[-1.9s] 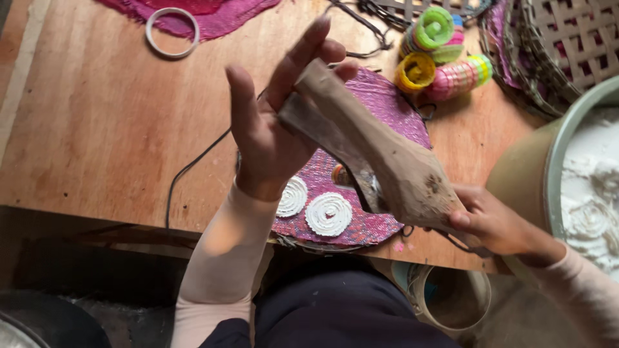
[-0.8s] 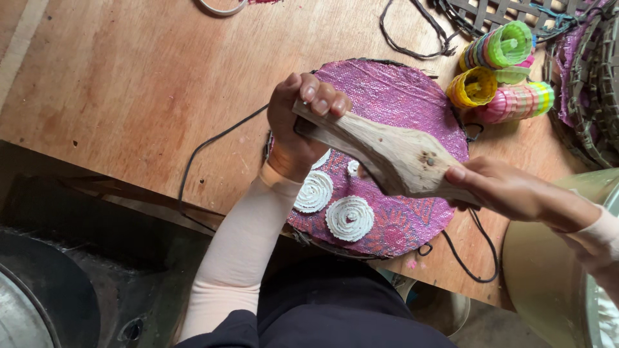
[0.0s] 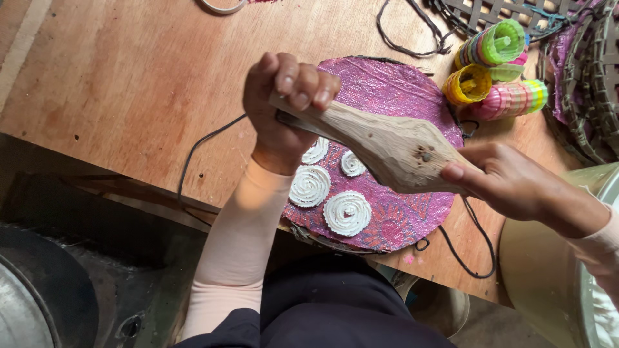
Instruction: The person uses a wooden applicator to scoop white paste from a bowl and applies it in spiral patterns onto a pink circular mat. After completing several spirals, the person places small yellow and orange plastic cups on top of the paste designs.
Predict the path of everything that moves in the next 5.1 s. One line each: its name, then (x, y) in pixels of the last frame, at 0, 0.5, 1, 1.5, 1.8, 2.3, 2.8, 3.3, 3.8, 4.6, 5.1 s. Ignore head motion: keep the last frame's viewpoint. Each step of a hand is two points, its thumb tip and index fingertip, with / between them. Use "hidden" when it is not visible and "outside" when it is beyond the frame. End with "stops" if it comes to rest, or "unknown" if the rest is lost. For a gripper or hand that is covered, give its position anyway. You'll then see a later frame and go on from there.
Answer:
light wooden plunger with handles: (404, 153) (412, 164) (383, 164) (431, 176) (424, 173) (418, 154) (433, 137) (409, 107) (375, 90) (372, 84) (392, 71)
dark wooden press barrel with handles: (295, 121) (311, 138) (271, 140) (333, 138) (336, 125) (339, 103) (361, 82) (364, 109) (346, 106) (342, 102) (354, 83)
left hand: (265, 52)/(277, 93) (287, 73)/(297, 111) (237, 70)/(252, 114) (324, 70)/(329, 111) (389, 109)/(384, 114) (386, 123)/(382, 125) (368, 150)/(358, 155) outside (270, 0)/(275, 34) outside/(255, 22) outside/(274, 8)
right hand: (442, 168)/(453, 184) (451, 181)/(459, 191) (419, 180)/(427, 181) (461, 198)/(468, 203) (459, 199)/(453, 196) (451, 181)/(447, 188) (461, 166)/(459, 180) (446, 129)/(434, 165) (408, 96)/(420, 133) (407, 93)/(424, 129) (429, 83)/(450, 120)

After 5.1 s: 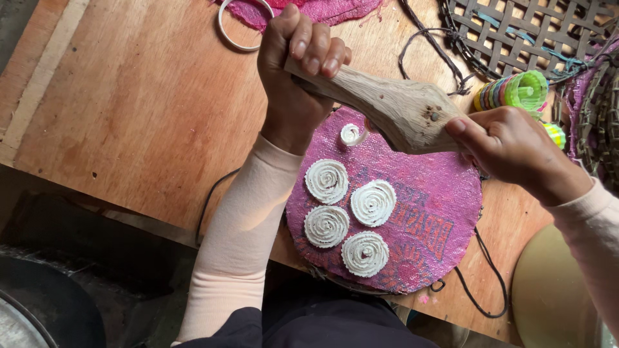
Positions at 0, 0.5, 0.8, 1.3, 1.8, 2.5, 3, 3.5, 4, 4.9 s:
light wooden plunger with handles: (414, 114) (421, 123) (426, 102) (427, 107) (425, 187) (552, 125) (364, 180) (471, 148) outside outside
dark wooden press barrel with handles: (372, 124) (334, 90) (345, 55) (366, 118) (396, 213) (386, 240) (349, 327) (408, 243) (582, 315) outside
small white paste spiral: (351, 134) (351, 134) (351, 134) (351, 134) hidden hidden (347, 111) outside hidden hidden
left hand: (286, 6)/(292, 54) (373, 101)/(371, 90) (357, 110)/(356, 111) (380, 159)/(350, 99) (412, 166)/(391, 157) (445, 240)/(445, 214) (393, 279)/(378, 270) (417, 205)/(430, 183) (609, 284)/outside outside
right hand: (450, 121)/(469, 155) (459, 134)/(466, 166) (464, 118)/(467, 153) (466, 132)/(459, 162) (443, 74)/(451, 55) outside/(577, 33) (344, 124)/(357, 106) outside outside outside

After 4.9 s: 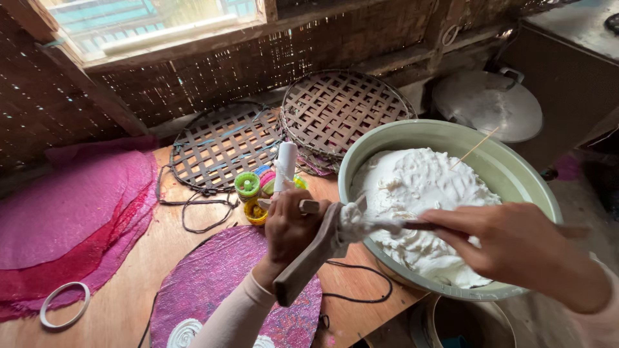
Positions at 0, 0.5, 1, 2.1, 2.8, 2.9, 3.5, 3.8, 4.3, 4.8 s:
light wooden plunger with handles: (285, 198) (211, 196) (282, 162) (275, 115) (332, 253) (320, 239) (237, 295) (217, 293) (176, 261) (177, 272)
dark wooden press barrel with handles: (331, 232) (259, 212) (338, 194) (261, 156) (164, 251) (194, 280) (216, 337) (215, 319) (163, 294) (168, 300)
spatula with reddish-brown handle: (435, 225) (367, 239) (430, 188) (448, 206) (421, 220) (421, 220) hidden hidden hidden hidden
left hand: (333, 209)/(324, 203) (277, 199)/(257, 187) (333, 173)/(327, 164) (328, 135)/(318, 124) (197, 257)/(187, 243) (211, 286)/(204, 268) outside/(224, 335) (235, 310)/(221, 303) outside/(9, 269) (41, 312)/(62, 295)
right hand: (441, 238)/(418, 218) (410, 252)/(387, 219) (405, 193)/(379, 179) (466, 224)/(461, 213) (334, 239)/(310, 244) (324, 237)/(298, 241) outside/(230, 267) (238, 323)/(216, 261) (241, 235)/(253, 262) (218, 251)/(246, 269)

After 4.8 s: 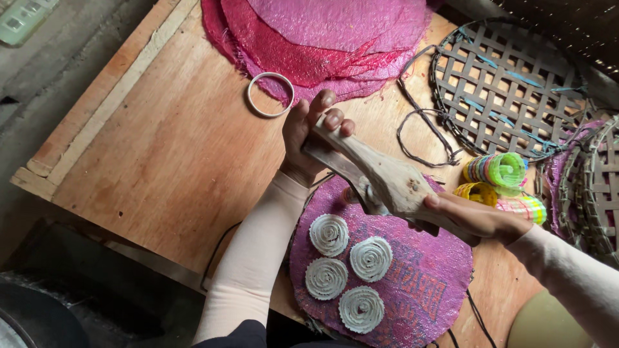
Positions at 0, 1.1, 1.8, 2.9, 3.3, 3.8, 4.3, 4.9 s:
light wooden plunger with handles: (399, 184) (399, 182) (402, 182) (387, 189) (373, 210) (411, 215) (411, 213) (430, 190)
dark wooden press barrel with handles: (368, 193) (366, 193) (369, 192) (298, 153) (339, 218) (377, 215) (381, 207) (398, 190)
left hand: (300, 101)/(323, 105) (283, 92)/(308, 87) (289, 88)/(314, 87) (264, 93)/(291, 83) (246, 123)/(272, 115) (308, 112)/(352, 109) (379, 180)/(370, 178) (376, 179)/(365, 181)
right hand: (431, 199)/(416, 225) (435, 197)/(427, 207) (434, 201)/(433, 211) (420, 211)/(416, 201) (406, 229)/(407, 225) (436, 239)/(429, 235) (437, 242)/(428, 218) (450, 221)/(435, 209)

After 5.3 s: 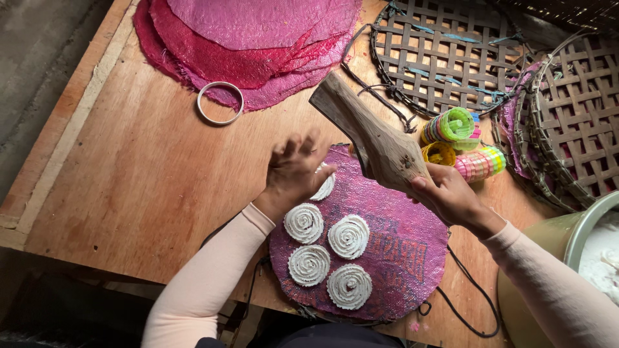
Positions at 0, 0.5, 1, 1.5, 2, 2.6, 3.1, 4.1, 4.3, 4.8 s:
light wooden plunger with handles: (392, 158) (401, 173) (390, 174) (388, 171) (391, 170) (397, 172) (409, 181) (412, 186) (416, 184) (405, 176)
dark wooden press barrel with handles: (362, 162) (374, 184) (366, 185) (363, 182) (363, 181) (365, 180) (329, 155) (337, 156) (343, 145) (337, 138)
left hand: (340, 169)/(329, 137) (309, 94)/(331, 112) (306, 103)/(319, 123) (300, 102)/(311, 125) (296, 92)/(305, 121) (298, 93)/(306, 124) (316, 106)/(320, 135) (327, 107)/(330, 136) (339, 98)/(358, 117) (374, 154)/(374, 154)
right hand: (414, 179)/(405, 182) (430, 182)/(422, 217) (422, 179)/(422, 215) (419, 182)/(422, 211) (421, 183)/(433, 209) (425, 187)/(443, 210) (435, 195)/(454, 217) (437, 202)/(447, 214) (441, 202)/(439, 207) (429, 194)/(430, 193)

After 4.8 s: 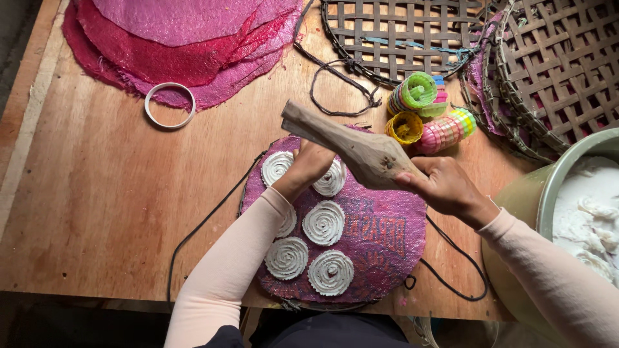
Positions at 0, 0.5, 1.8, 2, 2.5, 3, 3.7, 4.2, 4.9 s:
light wooden plunger with handles: (375, 159) (382, 143) (518, 269) (502, 259) (347, 322) outside (579, 294) (456, 326) (444, 273)
dark wooden press barrel with handles: (300, 130) (314, 107) (482, 270) (468, 265) outside outside outside outside outside
round pink mat on a woven tray: (335, 218) (335, 218) (323, 222) (328, 225) (320, 214) stops
left hand: (342, 140)/(344, 140) (326, 159)/(324, 161) (363, 320)/(374, 305) (319, 332)/(334, 320) outside/(436, 317) (395, 340)/(378, 332) (401, 334)/(407, 326) outside (433, 322)/(450, 345)
right hand: (400, 176)/(403, 174) (405, 161)/(406, 165) (551, 328)/(477, 307) (534, 318)/(464, 305) outside/(420, 289) (451, 293)/(481, 273) outside (574, 309)/(612, 296) outside

